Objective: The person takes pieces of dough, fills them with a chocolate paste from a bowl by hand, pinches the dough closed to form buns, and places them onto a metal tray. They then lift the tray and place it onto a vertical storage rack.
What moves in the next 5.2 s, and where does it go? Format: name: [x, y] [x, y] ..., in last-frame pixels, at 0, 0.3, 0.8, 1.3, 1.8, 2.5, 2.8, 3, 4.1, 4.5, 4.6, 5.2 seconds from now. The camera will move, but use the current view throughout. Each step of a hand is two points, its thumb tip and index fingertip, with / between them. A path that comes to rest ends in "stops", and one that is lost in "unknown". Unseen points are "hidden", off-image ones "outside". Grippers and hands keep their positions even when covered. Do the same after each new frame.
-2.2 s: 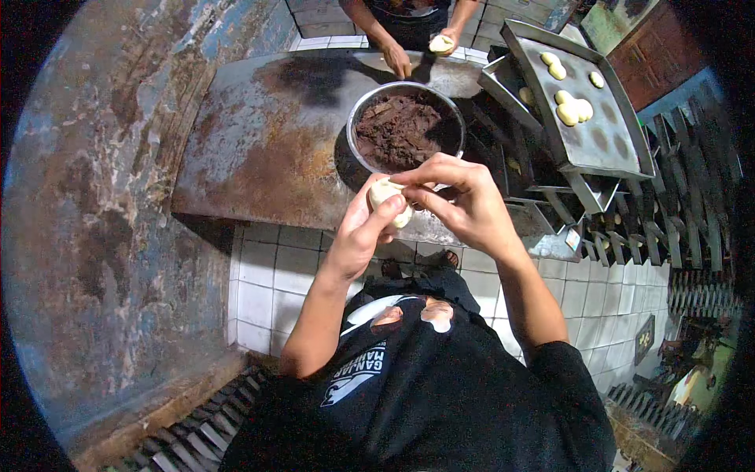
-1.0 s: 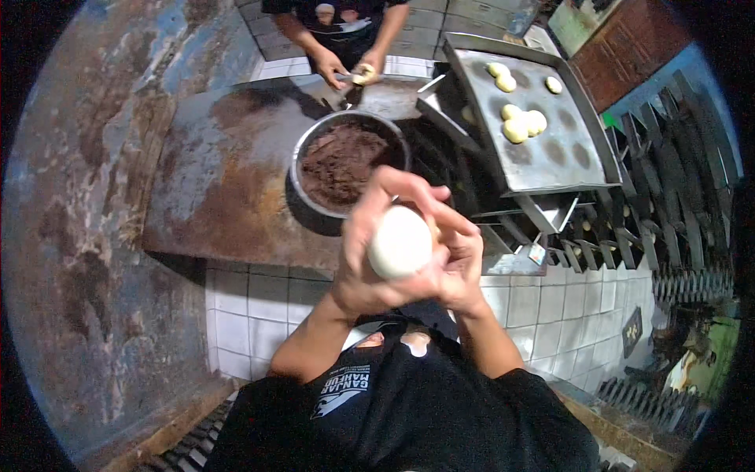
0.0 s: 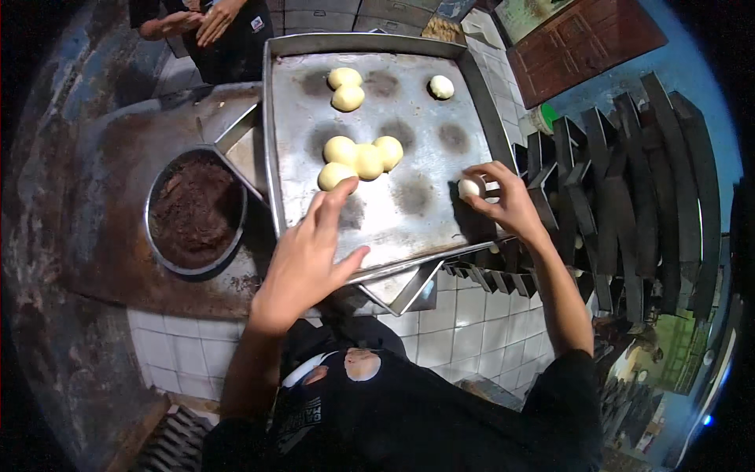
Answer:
pale dough bun: [471, 188] [452, 191] [465, 185] stops
pale dough bun: [387, 152] [387, 152] [380, 152] [392, 289] [166, 264] [189, 298] [158, 304] [155, 301] [161, 284] [154, 275] [161, 274] [165, 301]
small metal spoon: hidden hidden hidden hidden hidden hidden hidden [228, 252] [159, 281] [225, 278] [262, 285] hidden
left hand: [366, 251]/[356, 179] [356, 244]/[347, 185] [376, 204]/[380, 175] [368, 228]/[385, 237] [116, 243]/[159, 251] [202, 315]/[198, 291] [171, 312]/[166, 301] [166, 309]/[164, 300] [172, 290]/[162, 275] [167, 275]/[166, 271] [175, 277]/[174, 272] [175, 318]/[179, 299]
right hand: [463, 199]/[462, 173] [442, 202]/[444, 158] [387, 170]/[378, 141] [380, 311]/[388, 277] [160, 262]/[174, 252] [255, 282]/[264, 273] [274, 303]/[268, 286] [247, 267]/[234, 252] [189, 292]/[164, 278] [244, 298]/[231, 279] [270, 301]/[271, 286] [165, 311]/[163, 289]

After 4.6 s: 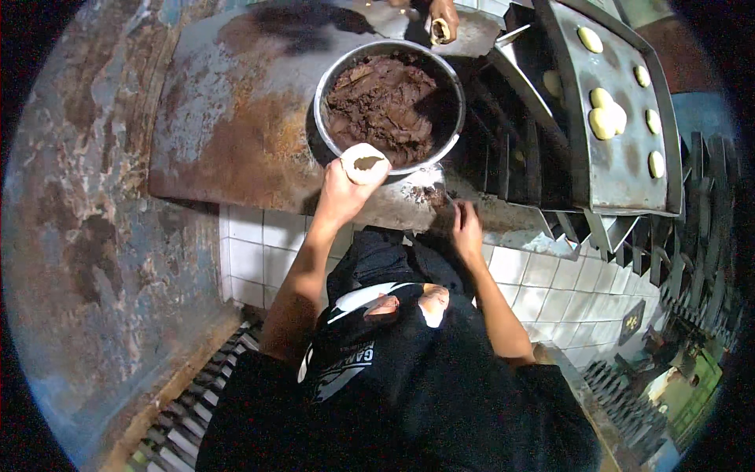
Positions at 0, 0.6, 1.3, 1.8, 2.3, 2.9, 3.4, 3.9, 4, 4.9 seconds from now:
pale dough bun: [365, 164] [422, 192] [399, 169] [449, 148] [618, 231] [658, 197] [626, 159] [632, 157] stops
pale dough bun: [618, 118] [618, 118] [618, 118] [618, 118] [618, 118] [618, 118] [618, 118] [605, 109] [605, 111] [544, 135]
left hand: [390, 170]/[382, 164] [422, 216]/[425, 193] [405, 174]/[411, 157] [463, 156]/[439, 109] [641, 264]/[658, 175] [648, 204]/[657, 161] [619, 180]/[626, 135] [603, 140]/[608, 96] [598, 139]/[601, 95] [548, 96]/[539, 124]
right hand: [454, 217]/[459, 202] [428, 203]/[428, 175] [419, 190]/[420, 130] [466, 166]/[459, 134] [604, 246]/[595, 188] [651, 211]/[657, 179] [614, 175]/[619, 129] [606, 122]/[608, 103] [608, 124]/[608, 106] [555, 108]/[545, 111]

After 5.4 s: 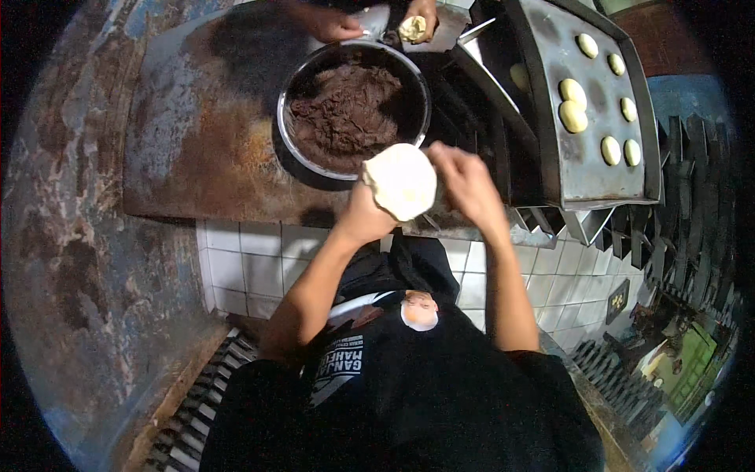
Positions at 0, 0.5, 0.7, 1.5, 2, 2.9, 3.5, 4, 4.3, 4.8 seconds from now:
pale dough bun: [400, 182] [301, 200] [298, 198] [309, 173] [327, 158] [382, 180] [391, 187] [382, 172] [417, 185] [571, 200]
small metal spoon: hidden hidden [396, 108] [368, 130] [376, 174] [435, 255] [435, 255] [435, 255] hidden hidden
left hand: [418, 199]/[414, 167] [313, 207]/[305, 188] [310, 205]/[301, 189] [324, 177]/[319, 167] [350, 163]/[341, 154] [396, 212]/[397, 171] [377, 173]/[394, 156] [392, 174]/[397, 156] [407, 163]/[419, 143] [607, 225]/[608, 184]
right hand: [431, 162]/[430, 164] [421, 188]/[425, 178] [417, 132]/[416, 114] [391, 138]/[380, 134] [409, 201]/[396, 179] [393, 188]/[392, 163] [403, 194]/[398, 149] [398, 204]/[412, 135] [407, 210]/[420, 151] [563, 200]/[570, 157]

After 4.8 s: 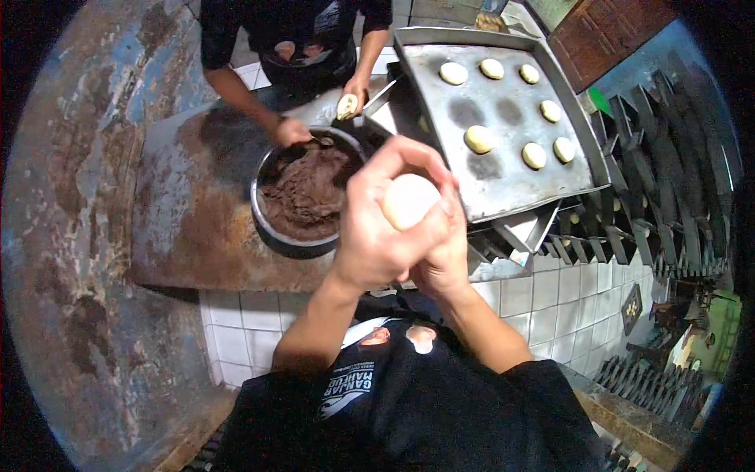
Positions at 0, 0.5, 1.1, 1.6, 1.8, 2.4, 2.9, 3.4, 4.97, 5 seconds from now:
pale dough bun: [410, 202] [550, 223] [526, 118] [510, 113] stops
pale dough bun: [479, 139] [479, 139] [479, 139] [479, 139] [475, 141] [385, 166] [329, 239] [293, 256] [308, 228] [312, 229]
left hand: [446, 208]/[432, 174] [573, 255]/[565, 184] [512, 161]/[492, 105] [479, 153]/[458, 114] [466, 143]/[451, 114] [347, 138]/[379, 152] [344, 216]/[342, 205] [301, 262]/[292, 250] [317, 232]/[310, 227] [322, 234]/[316, 228]
right hand: [417, 206]/[424, 171] [542, 241]/[529, 213] [528, 129]/[523, 110] [497, 112]/[490, 90] [486, 149]/[475, 132] [385, 176]/[390, 159] [314, 195]/[317, 200] [385, 271]/[384, 261] [384, 259]/[383, 246] [384, 261]/[385, 247]

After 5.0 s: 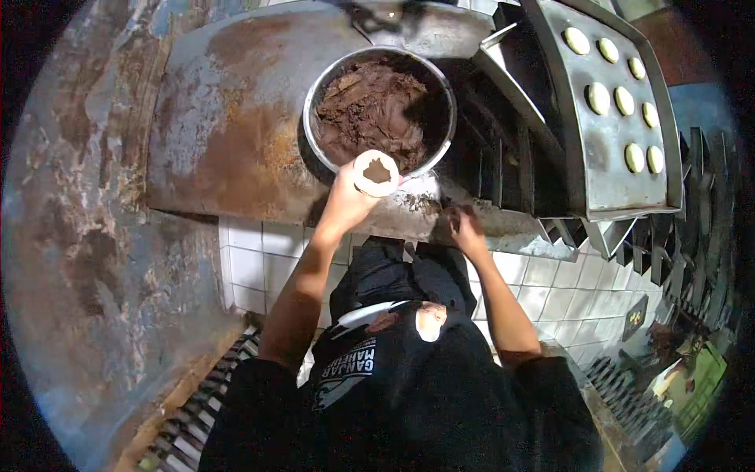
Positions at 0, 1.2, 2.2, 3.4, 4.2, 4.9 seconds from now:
pale dough bun: [655, 159] [655, 159] [655, 159] [655, 159] [666, 218] hidden
pale dough bun: [635, 157] [635, 157] [635, 157] [635, 157] [637, 201] hidden
pale dough bun: [624, 100] [624, 100] [624, 100] [624, 100] [652, 132] hidden
pale dough bun: [375, 173] [401, 184] [608, 247] [593, 145] [619, 185] hidden
square metal baking tray: [615, 106] [615, 106] [615, 106] [615, 106] [636, 147] hidden
left hand: [388, 182]/[380, 173] [407, 187]/[412, 172] [624, 274]/[639, 219] [560, 191]/[526, 137] [542, 240]/[527, 140] unknown
right hand: [440, 214]/[443, 198] [426, 201]/[416, 168] [577, 241]/[579, 191] [584, 142]/[559, 105] [694, 288]/[688, 257] unknown

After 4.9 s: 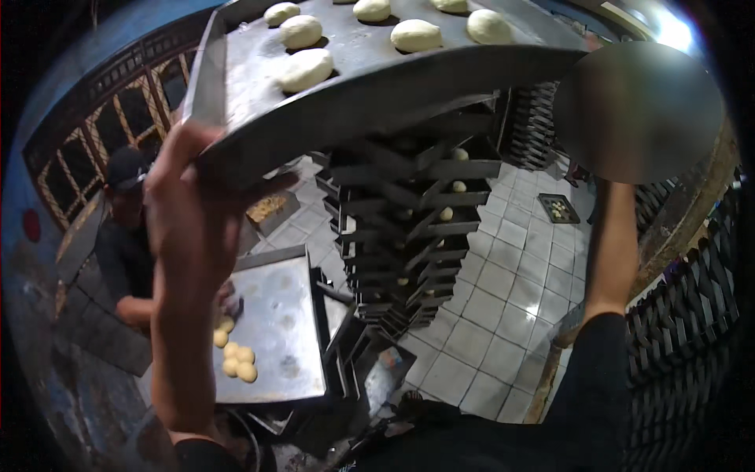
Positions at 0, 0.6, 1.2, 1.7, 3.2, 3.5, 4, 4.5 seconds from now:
pale dough bun: [247, 372] hidden hidden [234, 376] [185, 469] outside outside outside
small metal spoon: hidden hidden hidden hidden hidden hidden [244, 455] [221, 433]
square metal baking tray: [383, 65] [407, 46] hidden hidden hidden hidden hidden hidden
left hand: [206, 140]/[214, 139] [341, 22]/[341, 45] [249, 285]/[250, 271] [206, 460]/[207, 448] [190, 453]/[192, 449] outside/[252, 470] outside outside
right hand: [584, 44]/[564, 39] [505, 24]/[498, 31] [363, 236]/[345, 218] [257, 375]/[240, 369] [188, 453]/[196, 458] [272, 455]/[281, 447] [258, 454]/[249, 452] [228, 432]/[219, 430]

